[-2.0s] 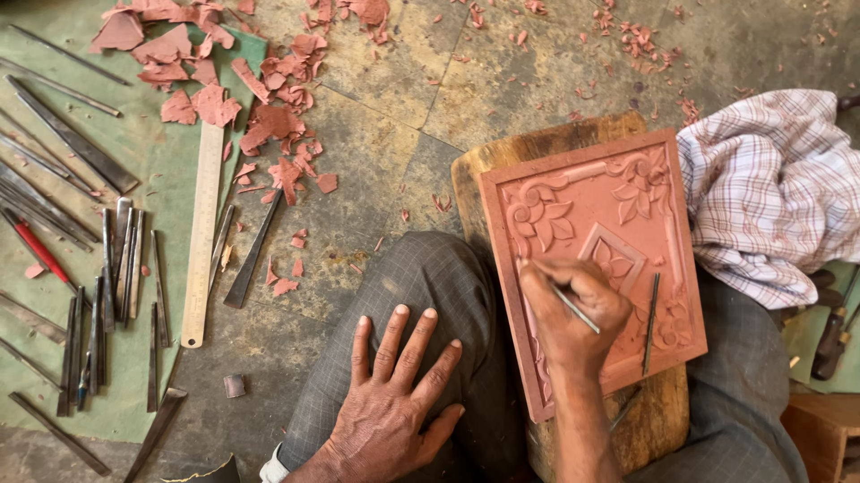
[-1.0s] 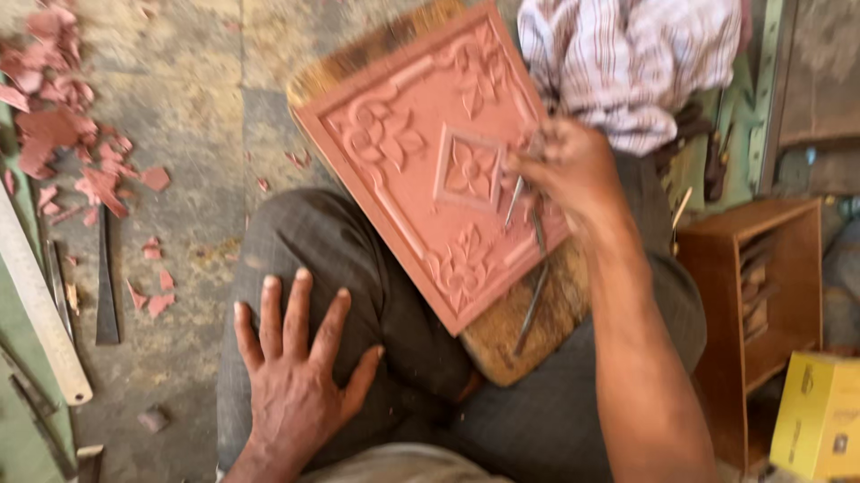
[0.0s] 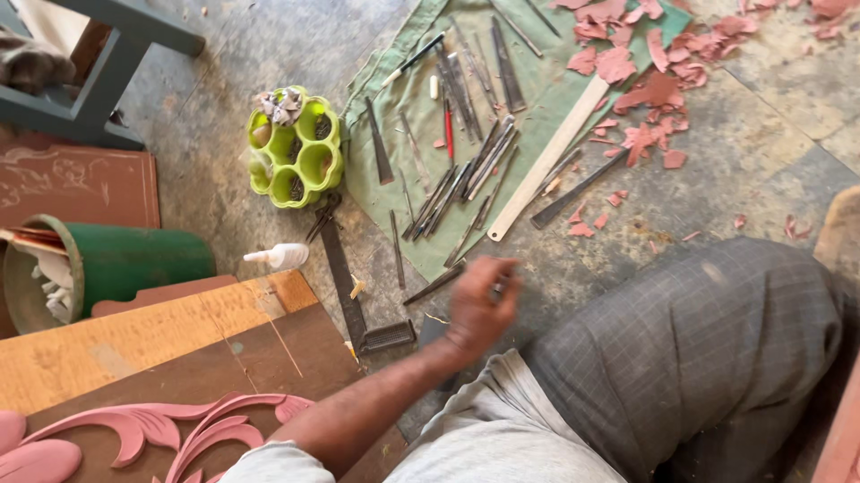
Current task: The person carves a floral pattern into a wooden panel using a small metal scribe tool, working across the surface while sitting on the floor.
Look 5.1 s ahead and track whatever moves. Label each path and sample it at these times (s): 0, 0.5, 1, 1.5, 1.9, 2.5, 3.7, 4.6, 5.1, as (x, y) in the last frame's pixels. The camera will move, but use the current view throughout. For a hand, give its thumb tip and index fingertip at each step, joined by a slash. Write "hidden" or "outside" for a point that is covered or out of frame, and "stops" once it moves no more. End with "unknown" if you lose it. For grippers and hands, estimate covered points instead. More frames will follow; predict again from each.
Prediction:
thin metal carving chisel: hidden hidden hidden (720, 434) outside outside outside outside outside
left hand: (518, 280)/(518, 263) (462, 225)/(456, 218) (460, 209)/(456, 205) (625, 426)/(623, 433) (694, 453)/(696, 417) (691, 431)/(687, 423) (693, 429)/(692, 419) stops

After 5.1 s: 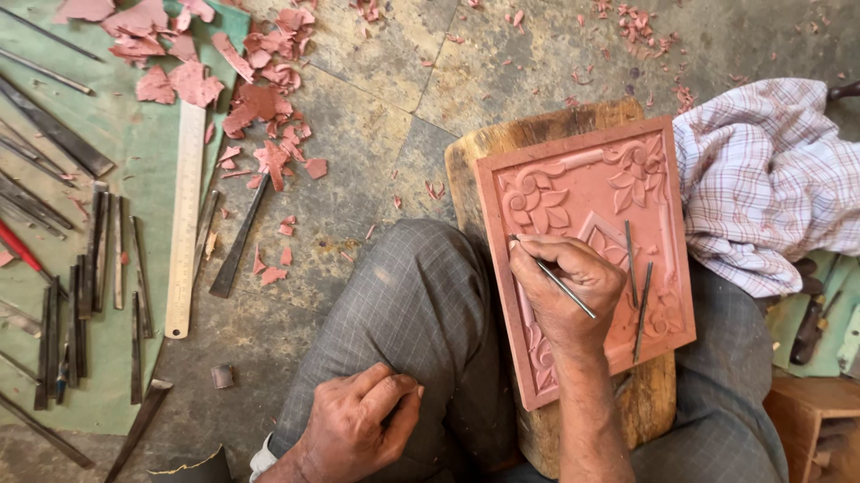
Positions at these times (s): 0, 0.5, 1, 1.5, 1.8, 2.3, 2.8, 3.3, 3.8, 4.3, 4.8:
thin metal carving chisel: (554, 278) (557, 297) (557, 301) (558, 308) (551, 292) (553, 296) (563, 301) (556, 289) (557, 305) (554, 298) (573, 342)
right hand: (520, 249)/(526, 241) (522, 264)/(526, 253) (524, 276)/(528, 267) (522, 278)/(527, 269) (521, 265)/(526, 258) (522, 263)/(528, 255) (525, 268)/(532, 258) (521, 263)/(527, 250) (523, 277)/(528, 262) (522, 262)/(521, 259) (532, 311)/(539, 295)

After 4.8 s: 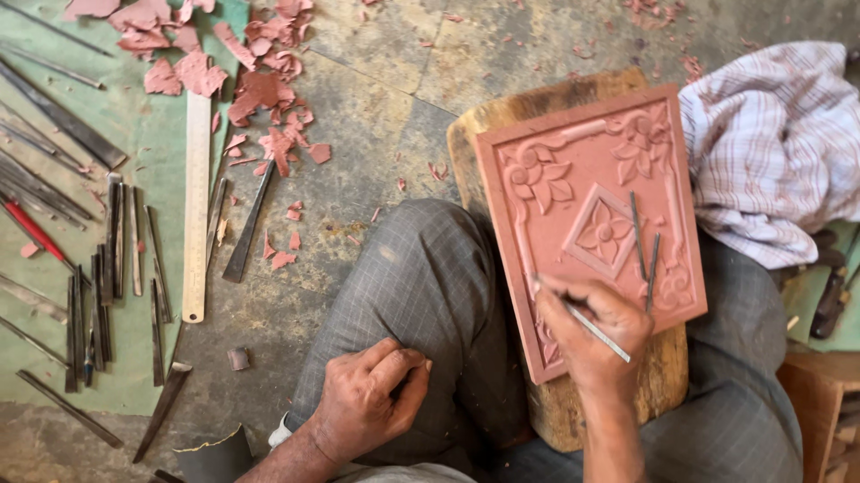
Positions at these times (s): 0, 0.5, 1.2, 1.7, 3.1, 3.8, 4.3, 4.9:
thin metal carving chisel: (582, 319) (559, 307) (566, 341) (567, 346) (554, 281) (558, 281) (560, 299) (562, 321)
right hand: (541, 289)/(547, 274) (533, 277)/(535, 270) (539, 313)/(542, 303) (539, 312)/(542, 303) (528, 257)/(532, 244) (531, 257)/(534, 249) (536, 276)/(538, 265) (537, 300)/(539, 289)

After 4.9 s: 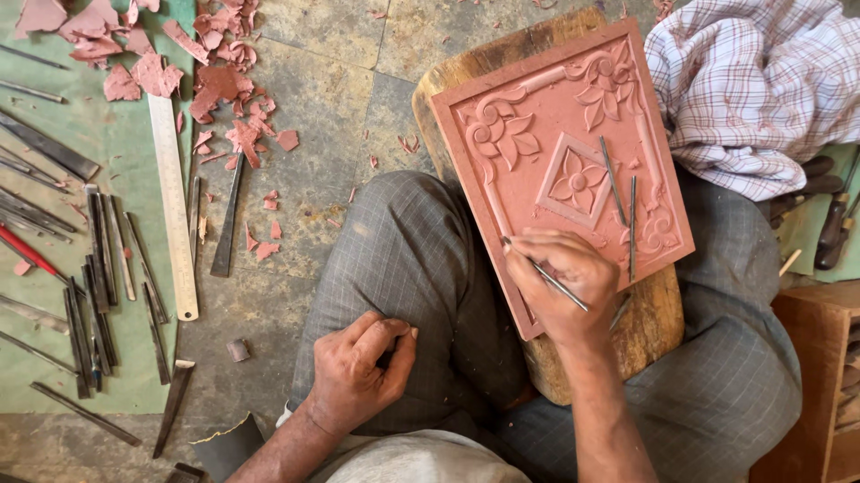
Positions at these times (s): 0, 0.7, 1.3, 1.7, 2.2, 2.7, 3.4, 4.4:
thin metal carving chisel: (546, 275) (548, 305) (557, 311) (556, 311) (554, 305) (551, 305) (554, 303) (555, 311)
right hand: (519, 257)/(518, 245) (520, 273)/(522, 264) (528, 283)/(531, 272) stops

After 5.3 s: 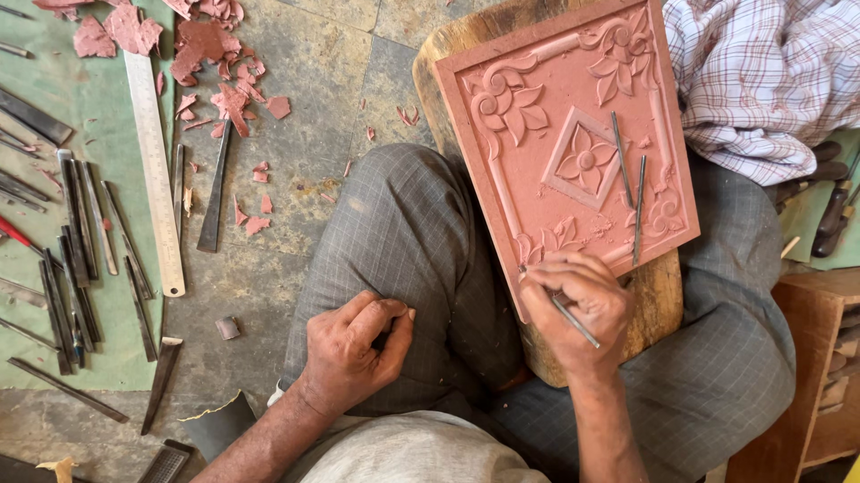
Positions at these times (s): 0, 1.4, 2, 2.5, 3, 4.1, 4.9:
thin metal scribe tool: (622, 160) (622, 160) (644, 188) (582, 301) (562, 311) (561, 300) (567, 315)
thin metal carving chisel: (562, 309) (649, 193) (654, 195) stops
right hand: (534, 268)/(534, 265) (648, 194)/(661, 191) (630, 190)/(629, 181) (545, 271)/(556, 270) (536, 275)/(543, 278) (532, 277)/(537, 270) (534, 289)/(540, 283)

